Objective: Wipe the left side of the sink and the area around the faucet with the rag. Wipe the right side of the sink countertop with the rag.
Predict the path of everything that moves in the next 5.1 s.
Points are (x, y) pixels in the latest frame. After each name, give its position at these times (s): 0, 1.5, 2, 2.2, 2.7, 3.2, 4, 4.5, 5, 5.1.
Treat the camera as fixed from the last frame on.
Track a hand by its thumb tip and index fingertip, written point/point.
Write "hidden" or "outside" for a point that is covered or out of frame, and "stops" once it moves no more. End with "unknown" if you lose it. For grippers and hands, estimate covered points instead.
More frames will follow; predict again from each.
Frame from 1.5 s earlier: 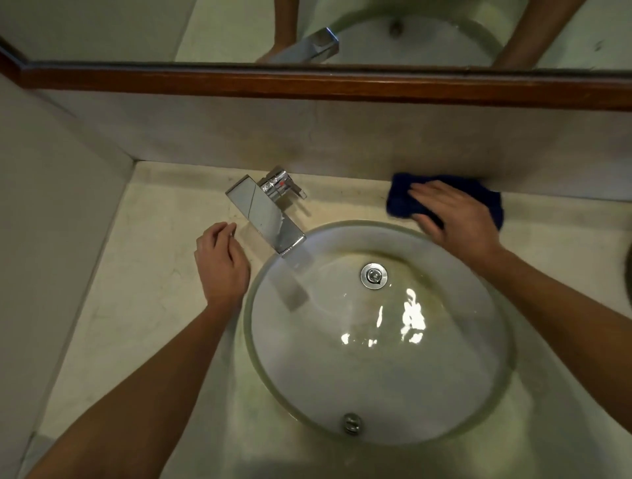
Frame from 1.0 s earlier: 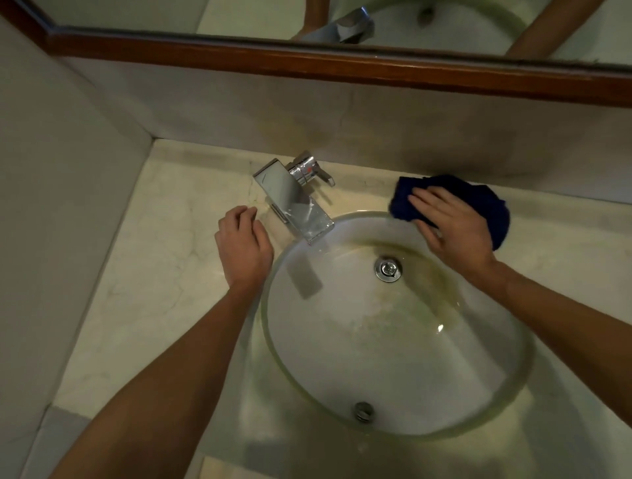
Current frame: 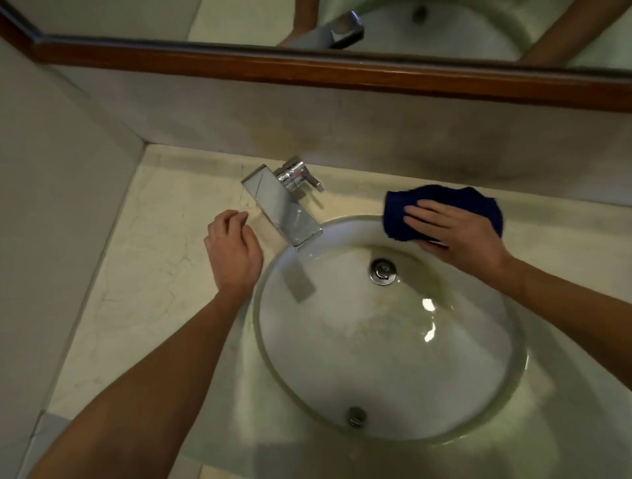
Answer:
dark blue rag: (442, 210) (574, 234) (548, 292) (563, 227) (574, 337) (439, 464) (517, 472) (507, 441) (581, 473) (584, 475)
left hand: (245, 228)/(246, 217) (325, 337)/(326, 331) (324, 344)/(329, 352) (324, 345)/(330, 354) (331, 344)/(324, 362) (336, 357)/(330, 372) (469, 442)/(435, 389) (497, 428)/(449, 404) (532, 397)/(586, 426) (555, 409)/(584, 420)
right hand: (416, 234)/(408, 215) (549, 237)/(563, 218) (535, 303)/(536, 280) (552, 224)/(557, 210) (558, 346)/(566, 323) outside/(431, 451) (587, 473)/(611, 457) (538, 466)/(539, 463) outside outside

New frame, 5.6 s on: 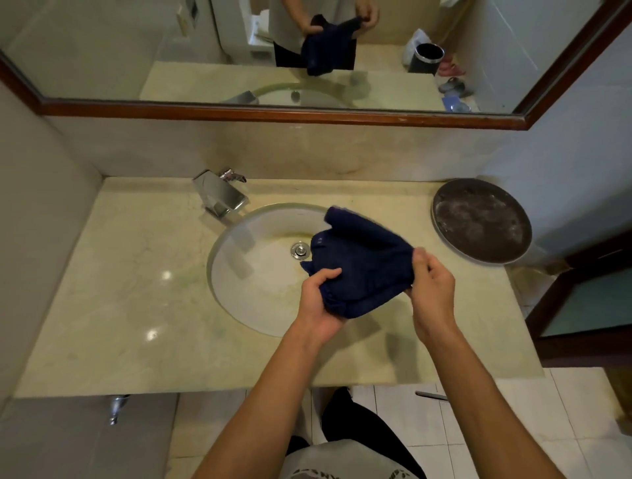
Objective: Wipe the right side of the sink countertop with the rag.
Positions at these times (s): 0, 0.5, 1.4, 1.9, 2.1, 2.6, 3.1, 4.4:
dark blue rag: (360, 265) (380, 265) (378, 268) (339, 196) (331, 191) (322, 194) (395, 203) (493, 342)
left hand: (347, 272)/(357, 261) (392, 291)/(383, 244) (354, 250)/(357, 249) (318, 183)/(299, 185) (301, 230)/(300, 229) (300, 289)/(301, 287) (304, 304)/(302, 309) (299, 308)/(299, 324)
right hand: (416, 250)/(399, 256) (405, 248)/(396, 251) (390, 251)/(385, 254) (360, 174)/(371, 162) (331, 184)/(337, 173) (302, 201)/(311, 185) (387, 199)/(391, 185) (473, 338)/(486, 315)

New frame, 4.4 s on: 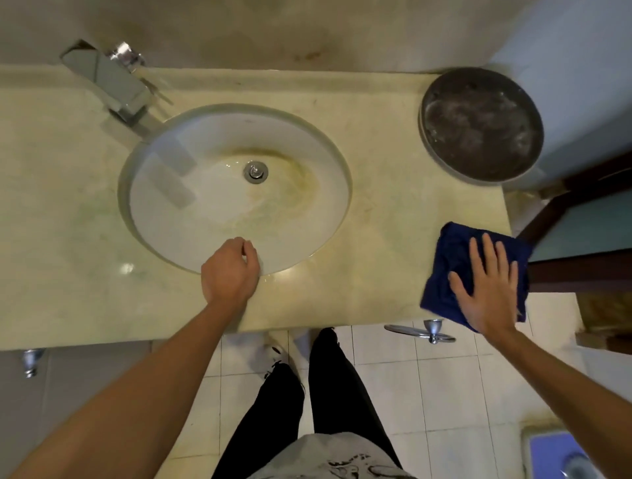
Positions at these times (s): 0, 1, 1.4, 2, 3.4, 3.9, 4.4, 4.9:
dark blue rag: (476, 277) (212, 300) (144, 290) (340, 291) (146, 269) (154, 287) (192, 226) (240, 119)
left hand: (244, 243)/(245, 261) (160, 213)/(168, 206) (147, 229)/(152, 217) (229, 243)/(224, 226) (104, 245)/(97, 236) (90, 295)/(99, 288) (99, 279)/(96, 266) (155, 251)/(125, 240)
right hand: (453, 272)/(473, 245) (173, 310)/(195, 264) (163, 268)/(151, 262) (319, 299)/(333, 261) (153, 233)/(147, 217) (160, 330)/(146, 279) (183, 215)/(189, 212) (223, 111)/(236, 110)

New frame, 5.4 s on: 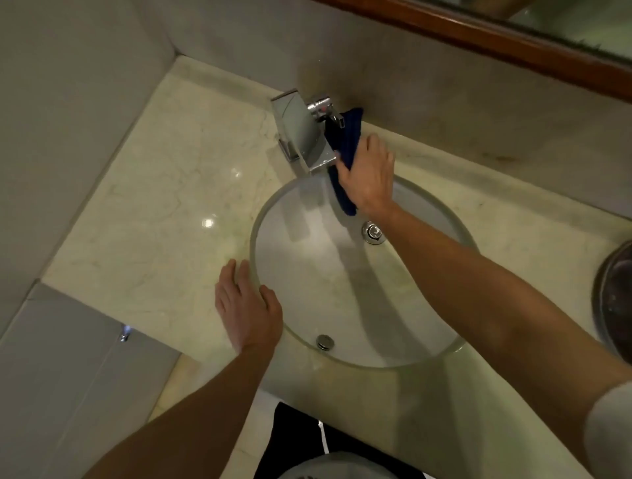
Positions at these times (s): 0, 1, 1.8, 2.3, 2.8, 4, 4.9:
dark blue rag: (346, 158) (465, 223) (327, 373) (261, 346) (235, 235) (286, 222) (451, 270)
left hand: (262, 289)/(241, 265) (261, 290)/(240, 266) (250, 286)/(244, 267) (201, 269)/(213, 256) (216, 276)/(209, 255) (238, 274)/(231, 257) (239, 275)/(227, 257)
right hand: (342, 152)/(358, 150) (474, 244)/(465, 202) (310, 386)/(328, 350) (240, 360)/(248, 324) (242, 248)/(246, 231) (287, 218)/(291, 210) (478, 277)/(468, 247)

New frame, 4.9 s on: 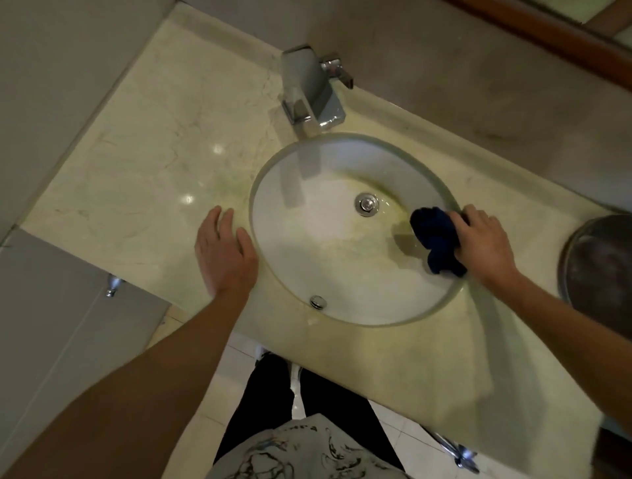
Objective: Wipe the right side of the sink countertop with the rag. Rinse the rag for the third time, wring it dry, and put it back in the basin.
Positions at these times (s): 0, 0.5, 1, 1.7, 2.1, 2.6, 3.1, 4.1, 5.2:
dark blue rag: (438, 239) (346, 297) (270, 250) (297, 190) (318, 172) (327, 169) (332, 184) (315, 179) (324, 173)
left hand: (237, 232)/(225, 215) (235, 233)/(226, 215) (228, 227)/(220, 209) (326, 199)/(285, 161) (330, 175)/(322, 156) (329, 181)/(335, 167) (342, 211)/(357, 193) (320, 157)/(311, 157) (332, 158)/(324, 154)
right hand: (463, 246)/(456, 217) (365, 316)/(361, 288) (279, 260)/(272, 241) (303, 216)/(302, 201) (352, 81)/(361, 76) (372, 131)/(359, 162) unknown

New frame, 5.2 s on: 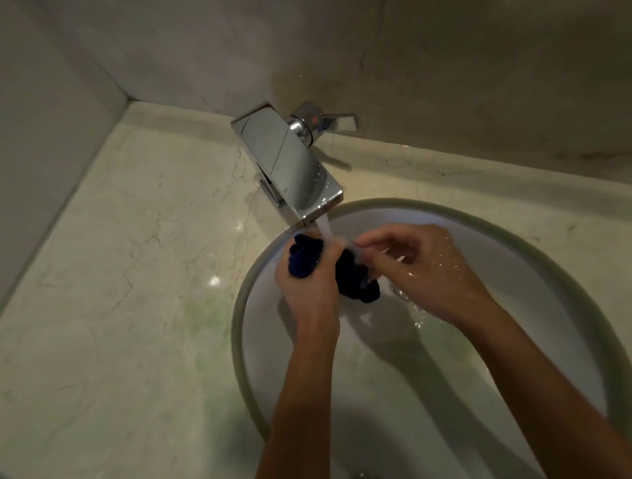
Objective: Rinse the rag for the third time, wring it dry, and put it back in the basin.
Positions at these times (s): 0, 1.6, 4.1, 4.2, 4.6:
dark blue rag: (336, 267) (424, 337) hidden (450, 370) (400, 332)
left hand: (342, 243)/(329, 240) (401, 217)/(409, 258) unknown
right hand: (366, 253)/(355, 242) (445, 323)/(378, 351) unknown

